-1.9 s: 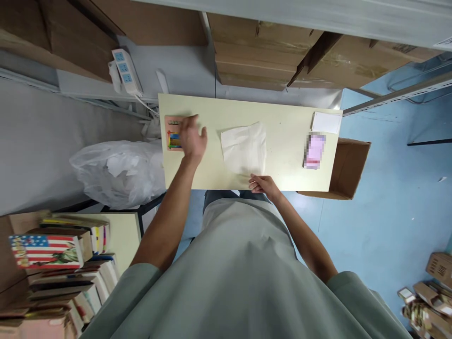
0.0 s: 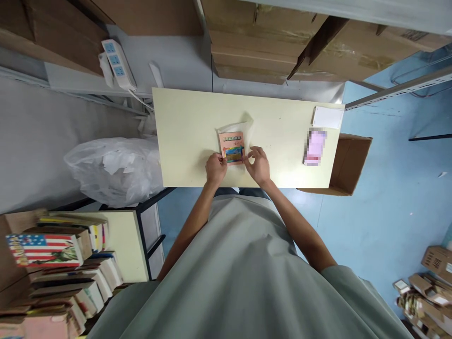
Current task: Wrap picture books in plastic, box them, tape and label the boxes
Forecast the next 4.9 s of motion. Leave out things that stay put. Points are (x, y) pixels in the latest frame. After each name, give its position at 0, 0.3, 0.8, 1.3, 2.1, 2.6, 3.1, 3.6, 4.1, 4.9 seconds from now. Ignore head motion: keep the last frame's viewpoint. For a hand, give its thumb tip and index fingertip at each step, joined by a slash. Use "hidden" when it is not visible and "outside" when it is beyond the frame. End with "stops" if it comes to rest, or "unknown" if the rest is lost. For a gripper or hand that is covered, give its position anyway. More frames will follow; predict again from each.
small pink picture book: (232, 147) (229, 144) (231, 148) (231, 148) (214, 145) (187, 137) (174, 120) (169, 122) (177, 127) (177, 127)
translucent white wrapping sheet: (240, 138) (231, 139) (235, 146) (233, 145) (216, 143) (189, 139) (176, 121) (170, 122) (176, 127) (176, 127)
left hand: (225, 159)/(224, 159) (221, 153)/(223, 157) (226, 157)/(223, 155) (227, 157)/(225, 156) (219, 158)/(214, 152) (186, 153)/(186, 146) (171, 136)/(170, 129) (168, 147)/(162, 134) (131, 274)/(136, 266) outside
right hand: (244, 156)/(245, 158) (226, 160)/(225, 159) (246, 148)/(246, 143) (246, 149)/(246, 146) (217, 148)/(226, 150) (194, 142)/(208, 143) (185, 125)/(184, 125) (188, 133)/(186, 126) (161, 203)/(158, 195) outside

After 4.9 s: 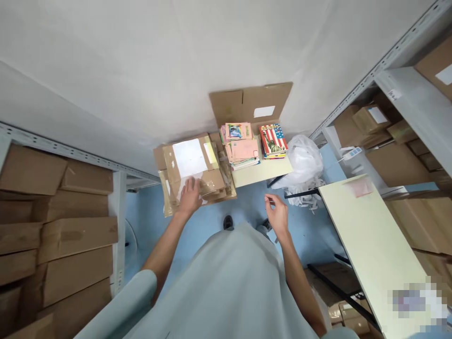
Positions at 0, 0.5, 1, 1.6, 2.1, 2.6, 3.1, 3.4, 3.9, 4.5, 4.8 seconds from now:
small cardboard box with white label: (194, 166) (196, 169) (195, 170) (190, 169) (156, 166) (207, 175) (354, 210) (404, 248) (414, 239) (424, 238) (423, 242)
left hand: (203, 199)/(199, 180) (204, 198)/(206, 182) (211, 191)/(207, 181) (214, 189)/(215, 177) (117, 174)/(116, 166) (166, 153)/(167, 140) (376, 193)/(355, 178) (394, 214)/(380, 205) (392, 212)/(387, 209) (404, 216)/(398, 212) (398, 223)/(402, 216)
right hand: (267, 198)/(263, 197) (242, 208)/(240, 207) (232, 203)/(230, 203) (237, 208)/(235, 207) (233, 197)/(230, 197) (237, 210)/(239, 206) (350, 238)/(335, 243) (426, 282)/(403, 289) (439, 270)/(429, 283) (451, 266)/(426, 267) outside/(434, 264)

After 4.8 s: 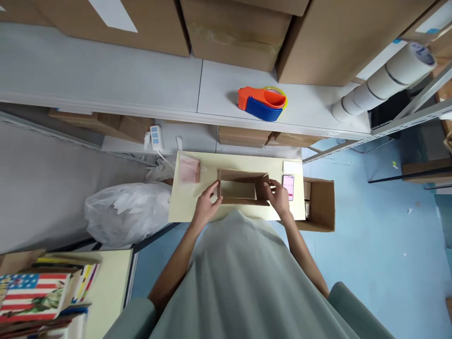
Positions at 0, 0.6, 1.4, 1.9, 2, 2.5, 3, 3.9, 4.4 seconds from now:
orange and blue tape dispenser: (262, 104) (262, 104) (262, 104) (262, 104) (262, 104) (262, 104) (262, 104) (252, 126) (237, 178)
left hand: (221, 196)/(220, 181) (228, 200)/(228, 190) (223, 192)/(224, 176) (227, 190)/(222, 176) (227, 189)/(222, 176) (227, 190)/(228, 179) (227, 176)/(232, 169) (211, 152)/(211, 139) (196, 189)/(201, 182)
right hand: (265, 182)/(265, 182) (262, 168)/(262, 173) (263, 185)/(263, 178) (263, 187)/(266, 179) (262, 188)/(265, 179) (264, 188)/(264, 180) (269, 173)/(267, 164) (247, 138)/(258, 127) (237, 191)/(240, 182)

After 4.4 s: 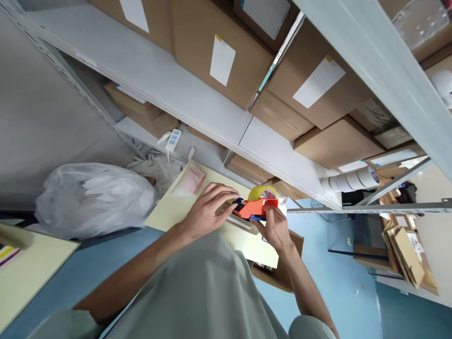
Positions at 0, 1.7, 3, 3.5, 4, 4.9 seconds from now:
orange and blue tape dispenser: (257, 205) (252, 214) (248, 220) (268, 227) (258, 226) (256, 227)
right hand: (253, 216)/(258, 209) (243, 211)/(260, 221) (237, 216)/(255, 225) (262, 226)/(276, 233) (259, 225)/(267, 229) (263, 227)/(267, 229)

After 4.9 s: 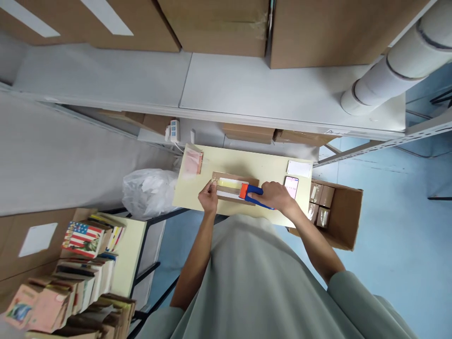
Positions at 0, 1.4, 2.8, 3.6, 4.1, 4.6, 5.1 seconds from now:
small cardboard box with white label: (234, 188) hidden (219, 191) (228, 188) (231, 170) (233, 186) (224, 183)
orange and blue tape dispenser: (253, 194) hidden (233, 97) stops

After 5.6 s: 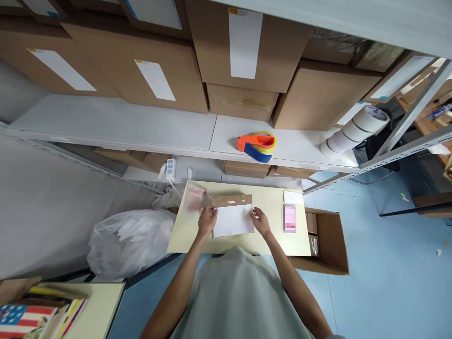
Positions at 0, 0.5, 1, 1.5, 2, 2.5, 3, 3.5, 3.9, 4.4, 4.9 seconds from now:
small pink picture book: (195, 198) (195, 198) (195, 198) (195, 198) (195, 198) (195, 198) (195, 198) (196, 198) (194, 195) (232, 204) (245, 209)
translucent white wrapping sheet: (194, 198) (194, 198) (194, 198) (194, 198) (194, 198) (194, 198) (195, 199) (196, 199) (194, 196) (231, 205) (245, 209)
small cardboard box with white label: (232, 216) (246, 212) (242, 211) (243, 205) (242, 209) stops
left hand: (216, 209)/(214, 207) (227, 215)/(221, 213) (218, 212)/(214, 212) (227, 218)/(227, 215) (220, 226)/(223, 227) (208, 223)/(213, 225) (188, 199)/(188, 197) (194, 198)/(192, 198) (189, 195)/(183, 195) (222, 204)/(219, 202) (241, 206)/(244, 203)
right hand: (250, 210)/(251, 208) (266, 216)/(265, 219) (268, 216)/(270, 218) (268, 207)/(263, 198) (260, 204)/(256, 195) (260, 208)/(258, 198) (256, 225)/(258, 219) (260, 230)/(260, 224) (260, 218)/(258, 211) (246, 208)/(253, 180) (256, 207)/(250, 203)

